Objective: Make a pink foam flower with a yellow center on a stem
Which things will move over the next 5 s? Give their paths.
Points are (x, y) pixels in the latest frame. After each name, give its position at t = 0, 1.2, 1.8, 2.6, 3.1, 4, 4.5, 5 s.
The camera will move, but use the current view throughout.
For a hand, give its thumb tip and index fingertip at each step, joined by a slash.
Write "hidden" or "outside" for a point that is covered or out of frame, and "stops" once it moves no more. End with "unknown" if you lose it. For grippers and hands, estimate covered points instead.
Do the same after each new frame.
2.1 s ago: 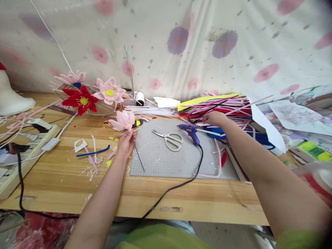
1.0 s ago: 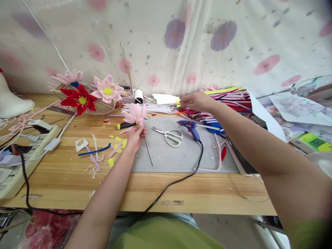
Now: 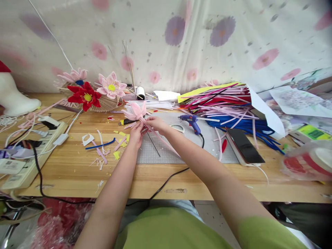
pink flower on wire stem: (136, 112) (131, 113) (131, 115) (130, 116) (130, 116) (140, 118) (137, 119) (134, 117)
pink pipe cleaner: (165, 144) (243, 97) (247, 107) (241, 115) (210, 131) (153, 161) (155, 159) (155, 154)
pink pipe cleaner: hidden hidden hidden hidden (209, 98) (154, 160) (156, 160) (158, 155)
left hand: (145, 121)/(145, 120) (141, 118)/(141, 122) (142, 120)/(140, 124) (141, 121)/(140, 125) (141, 121)/(140, 124) (147, 126)/(148, 125) (149, 126)/(147, 127) (144, 125)/(144, 123)
right hand: (141, 122)/(146, 123) (203, 104)/(202, 106) (207, 111)/(203, 108) (210, 115)/(206, 115) (182, 88)/(184, 91) (143, 123)/(147, 125) (147, 128)/(150, 125) (146, 134)/(149, 129)

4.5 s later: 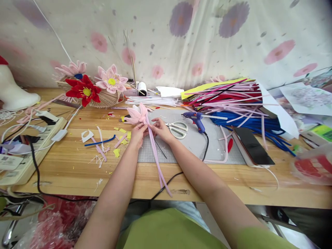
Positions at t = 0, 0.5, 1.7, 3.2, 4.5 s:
pink flower on wire stem: (139, 116) (136, 113) (129, 113) (126, 116) (134, 110)
pink pipe cleaner: (156, 158) (157, 152) (160, 148) (163, 142) (164, 154)
pink pipe cleaner: (158, 159) (159, 153) (164, 147) (166, 140) (170, 143)
left hand: (150, 123)/(149, 124) (146, 122)/(146, 120) (141, 118)/(141, 118) (140, 119)/(140, 119) (151, 125)/(146, 116)
right hand: (149, 125)/(152, 122) (147, 131)/(151, 126) (146, 131)/(146, 134) (152, 132)/(153, 138) (193, 127)/(198, 124)

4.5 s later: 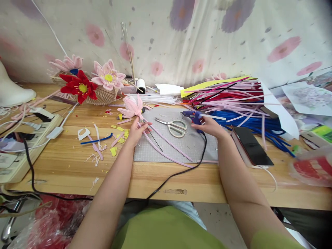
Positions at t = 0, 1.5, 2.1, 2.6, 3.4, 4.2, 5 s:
pink flower on wire stem: (131, 108) (134, 109) (145, 109) (145, 109) (145, 109) (144, 109) (142, 108)
blue hot glue gun: (195, 117) (170, 114) (170, 115) (170, 117) (170, 115) (170, 115) (177, 112)
left hand: (149, 124)/(144, 114) (153, 127)/(146, 114) (155, 131)/(147, 116) stops
right hand: (192, 126)/(197, 123) (166, 119)/(169, 123) (166, 121)/(171, 124) (166, 123)/(172, 127) (166, 121)/(170, 123) (166, 122)/(169, 123) (172, 119)/(176, 122)

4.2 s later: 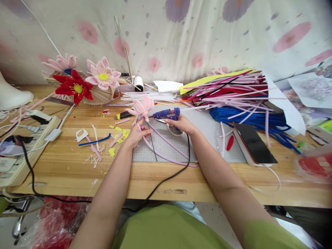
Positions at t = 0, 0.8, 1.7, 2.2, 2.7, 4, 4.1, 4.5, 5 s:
pink flower on wire stem: (142, 108) (139, 107) (119, 112) (119, 112) (124, 114) stops
blue hot glue gun: (168, 114) (174, 111) (193, 113) stops
pink pipe cleaner: (162, 156) (162, 156) (164, 149) (166, 139) (145, 124) (169, 142) (170, 142) (170, 142) (144, 125)
pink pipe cleaner: (168, 142) (167, 142) (169, 139) (171, 132) (147, 123) (171, 140) (172, 141) (172, 140) (145, 121)
left hand: (154, 131)/(146, 115) (153, 130)/(146, 115) (145, 121)/(133, 111) (144, 121)/(134, 112) (148, 127)/(142, 118) (134, 117)/(138, 115) (133, 116)/(138, 115) (133, 117)/(139, 115) (134, 116)/(141, 118)
right hand: (164, 121)/(168, 122) (170, 118)/(174, 120) (163, 135)/(167, 135) (159, 122)/(159, 129) (146, 126)/(145, 127) (144, 126)/(144, 127) (145, 126)/(145, 127) (145, 125)/(145, 126) (145, 123)/(146, 125)

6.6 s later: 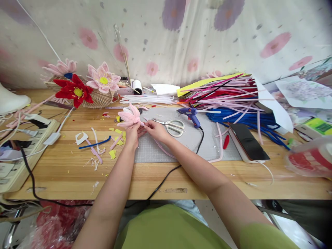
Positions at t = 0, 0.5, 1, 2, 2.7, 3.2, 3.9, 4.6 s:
pink flower on wire stem: (130, 116) (137, 108) (130, 116) (134, 114) stops
blue hot glue gun: (190, 115) (190, 115) (190, 115) (190, 115) (189, 113) (165, 112) (156, 112) (157, 112)
pink pipe cleaner: (163, 149) (145, 121) (144, 125) (146, 127) (169, 143) (168, 146) (166, 150) (166, 152)
pink pipe cleaner: (146, 123) (147, 120) (145, 122) (148, 122) (169, 138) stops
right hand: (145, 127)/(146, 130) (148, 121)/(148, 124) (144, 129)/(142, 126) (147, 130)/(148, 127) (185, 121)/(189, 120) (164, 119)/(168, 122) (154, 119)/(158, 118) (156, 120)/(157, 117)

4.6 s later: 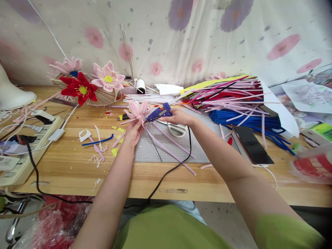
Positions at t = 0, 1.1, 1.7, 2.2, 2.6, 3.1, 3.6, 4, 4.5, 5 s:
pink flower on wire stem: (137, 112) (137, 112) (135, 110) (136, 112) (135, 112) (133, 112) (132, 112) (133, 113) (131, 114) (128, 114)
blue hot glue gun: (160, 112) (162, 113) (194, 114) stops
pink pipe cleaner: (172, 140) (173, 140) (171, 137) (170, 137) (164, 129) (162, 137) (163, 141) stops
right hand: (159, 120)/(160, 117) (163, 121)/(165, 119) (190, 118)/(194, 119) (170, 129)/(173, 128) (160, 125)/(160, 126) (154, 131)/(157, 133) (154, 134)/(156, 136) (154, 137)/(155, 138) (152, 136)/(153, 134) (147, 132)/(148, 134)

